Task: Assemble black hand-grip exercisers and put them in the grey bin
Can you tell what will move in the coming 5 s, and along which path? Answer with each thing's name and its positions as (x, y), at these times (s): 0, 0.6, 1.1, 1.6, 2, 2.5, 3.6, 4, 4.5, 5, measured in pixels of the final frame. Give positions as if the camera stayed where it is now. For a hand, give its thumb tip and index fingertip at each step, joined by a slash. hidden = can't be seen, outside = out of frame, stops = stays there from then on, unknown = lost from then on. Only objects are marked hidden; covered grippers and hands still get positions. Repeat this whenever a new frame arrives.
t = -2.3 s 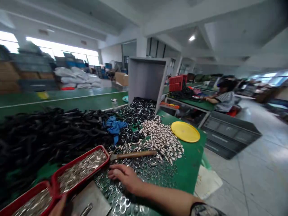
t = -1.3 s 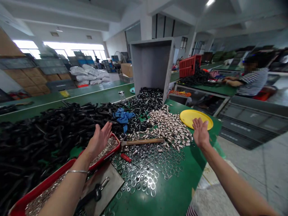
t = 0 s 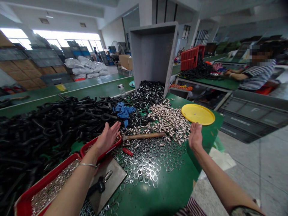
black grip handle with metal spring: (98, 185) (98, 185) (98, 185) (94, 189) (100, 185) (91, 214) (99, 201) (103, 204) (110, 209) outside
left hand: (107, 123)/(119, 120) (112, 124)/(122, 122) (57, 173)/(80, 175) (105, 191)/(96, 181) (108, 186)/(102, 181) (90, 199)/(96, 195) (89, 189)/(95, 190) (95, 190)/(101, 191) (103, 194)/(107, 194) (105, 200)/(112, 200)
right hand: (202, 125)/(198, 120) (200, 126)/(196, 121) (139, 143)/(136, 140) (105, 179)/(104, 178) (122, 139)/(119, 139) (133, 127)/(132, 128) (140, 117)/(140, 117) (141, 120)/(141, 118) (149, 139)/(152, 136) (143, 144)/(147, 141)

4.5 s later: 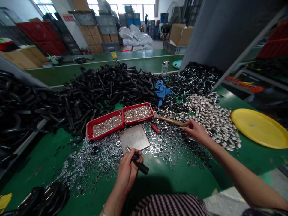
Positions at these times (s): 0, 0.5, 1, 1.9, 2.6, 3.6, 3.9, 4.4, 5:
black grip handle with metal spring: (139, 163) (140, 168) (142, 150) (141, 137) (133, 144) (136, 147) (137, 149) (137, 154) (136, 147)
adjusting screw with black knob: hidden hidden (161, 131) (149, 135) (143, 140) (141, 144) (140, 146) (139, 146) (142, 144)
left hand: (135, 149)/(136, 151) (135, 155)/(139, 157) (139, 138)/(144, 138) (145, 132)/(146, 134) (127, 140)/(131, 142) (135, 144)/(138, 147) (136, 146)/(139, 149) (134, 144)/(137, 148) (137, 145)/(139, 147)
right hand: (182, 127)/(185, 126) (173, 129)/(178, 128) (163, 125)/(164, 128) (148, 137)/(147, 132) (146, 142)/(145, 138) (142, 147)/(143, 142) (142, 148)/(142, 144) (143, 146)/(138, 144) (146, 146)/(143, 143)

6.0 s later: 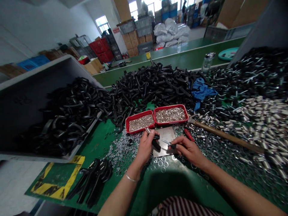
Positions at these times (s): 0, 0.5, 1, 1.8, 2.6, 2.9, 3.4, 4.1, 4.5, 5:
black grip handle with metal spring: (154, 140) (160, 142) (159, 141) (154, 143) (155, 138) (154, 138) (156, 137) (156, 144) (155, 148) (161, 142)
adjusting screw with black knob: (171, 146) (167, 144) (166, 143) (159, 139) (161, 139) (160, 139) (162, 139) (163, 145) hidden hidden
left hand: (153, 130)/(157, 133) (163, 135)/(165, 139) (163, 137)/(164, 138) (154, 134)/(156, 135) (156, 133)/(157, 133) (155, 133)/(157, 135) (157, 133)/(157, 137) (158, 140)/(158, 142) (157, 141)/(157, 144) (182, 153)/(181, 151)
right hand: (175, 145)/(173, 143) (176, 148)/(170, 147) (170, 145)/(169, 143) (163, 141)/(164, 143) (164, 137)/(165, 141) (163, 139)/(164, 142) (163, 137)/(166, 142) (165, 145)/(166, 149) (166, 150)/(165, 150) (188, 148)/(183, 144)

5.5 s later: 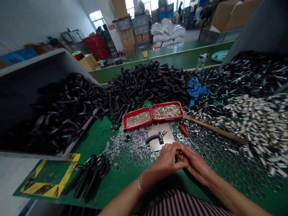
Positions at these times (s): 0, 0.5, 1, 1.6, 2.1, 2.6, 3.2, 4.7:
black grip handle with metal spring: (157, 137) (157, 137) (157, 137) (160, 136) (160, 137) (159, 137) (154, 138) (165, 149)
wooden-handled hammer: (214, 129) (214, 129) (212, 126) (212, 118) (188, 132) (176, 132) (227, 129) (230, 136)
left hand: (184, 157)/(182, 148) (161, 113)/(163, 114) (158, 123)/(160, 123) (158, 131)/(158, 132) (159, 131)/(159, 133) (164, 144)/(157, 125) (157, 130)/(157, 132) (160, 137)/(161, 139)
right hand: (182, 145)/(177, 143) (195, 129)/(190, 125) (200, 124)/(198, 119) (207, 119)/(210, 120) (189, 136)/(188, 132) (181, 139)/(173, 128) (209, 121)/(206, 117) (204, 128)/(204, 127)

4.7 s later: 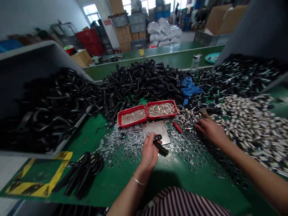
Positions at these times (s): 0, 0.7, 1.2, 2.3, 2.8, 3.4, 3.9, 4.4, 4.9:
black grip handle with metal spring: (158, 145) (157, 146) (152, 140) (150, 143) (171, 130) (168, 145) (177, 143) (169, 157) (165, 146)
black hooked grip handle: hidden hidden hidden hidden hidden (107, 112) (98, 117) (152, 140) (146, 142)
adjusting screw with black knob: hidden (161, 141) (158, 139) (156, 137) hidden hidden hidden hidden hidden
left hand: (154, 133)/(154, 135) (155, 135)/(157, 137) (152, 130)/(154, 134) (155, 129)/(157, 127) (157, 182)/(163, 169) (112, 121)/(112, 120) (101, 119)/(101, 115) (144, 137)/(144, 127) (143, 127)/(147, 128)
right hand: (195, 125)/(196, 125) (164, 139)/(162, 138) (161, 136)/(159, 135) (162, 132)/(161, 134) (175, 120)/(170, 121) (162, 129)/(158, 136) (171, 124)/(169, 133) (160, 140)/(158, 149) (161, 129)/(159, 136)

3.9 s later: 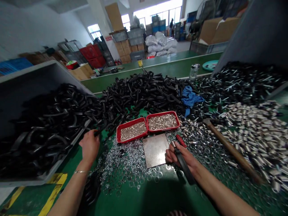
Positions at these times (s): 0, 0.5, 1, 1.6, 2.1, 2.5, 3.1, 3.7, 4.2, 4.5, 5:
black grip handle with metal spring: (184, 164) (175, 184) (169, 167) (165, 161) (164, 161) (165, 165) (159, 156) stops
black hooked grip handle: (97, 133) (154, 160) (149, 162) (157, 154) (157, 154) (161, 159) (154, 147) (154, 147) (158, 144) stops
left hand: (100, 135)/(100, 131) (145, 160)/(145, 146) (144, 146)/(148, 146) (157, 150)/(160, 156) (157, 158)/(158, 153) (170, 174)/(160, 155) (152, 124)/(153, 125) (154, 121)/(155, 122) (156, 147)/(155, 148) (157, 147)/(156, 148) (159, 148)/(158, 150)
right hand: (174, 141)/(173, 151) (164, 162)/(162, 173) (164, 148)/(162, 154) (161, 152)/(163, 155) (160, 152)/(164, 158) (159, 159)/(159, 162) (160, 123)/(163, 123) (158, 123)/(159, 123) (159, 120)/(159, 120) (165, 135)/(164, 137) (163, 138)/(165, 141)

